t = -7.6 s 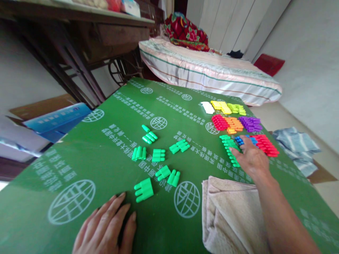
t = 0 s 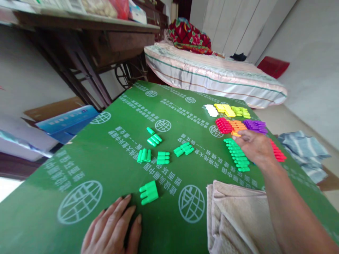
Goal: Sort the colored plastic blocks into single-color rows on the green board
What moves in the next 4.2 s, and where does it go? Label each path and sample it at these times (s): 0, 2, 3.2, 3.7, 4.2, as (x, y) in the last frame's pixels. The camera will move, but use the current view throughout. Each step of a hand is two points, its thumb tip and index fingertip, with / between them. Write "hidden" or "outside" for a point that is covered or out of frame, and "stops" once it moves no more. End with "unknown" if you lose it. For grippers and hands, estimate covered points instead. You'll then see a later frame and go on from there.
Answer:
right hand: (234, 137)/(236, 135) (239, 152)/(245, 138) (249, 141)/(254, 136) (179, 176)/(176, 171) (186, 160)/(182, 155)

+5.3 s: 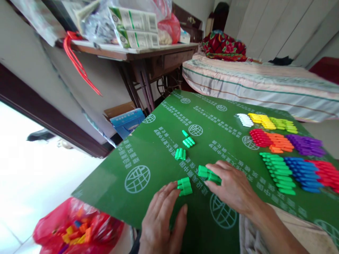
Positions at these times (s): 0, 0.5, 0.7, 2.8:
green plastic block: (203, 171) (208, 177) (212, 174) (204, 168)
green plastic block: (214, 176) (238, 190) (252, 194) (282, 183)
left hand: (181, 207)/(180, 191) (210, 179)/(208, 171) (212, 178)/(214, 172) unknown
right hand: (209, 179)/(204, 169) (233, 189)/(230, 177) (249, 185)/(249, 181) (286, 179)/(301, 170)

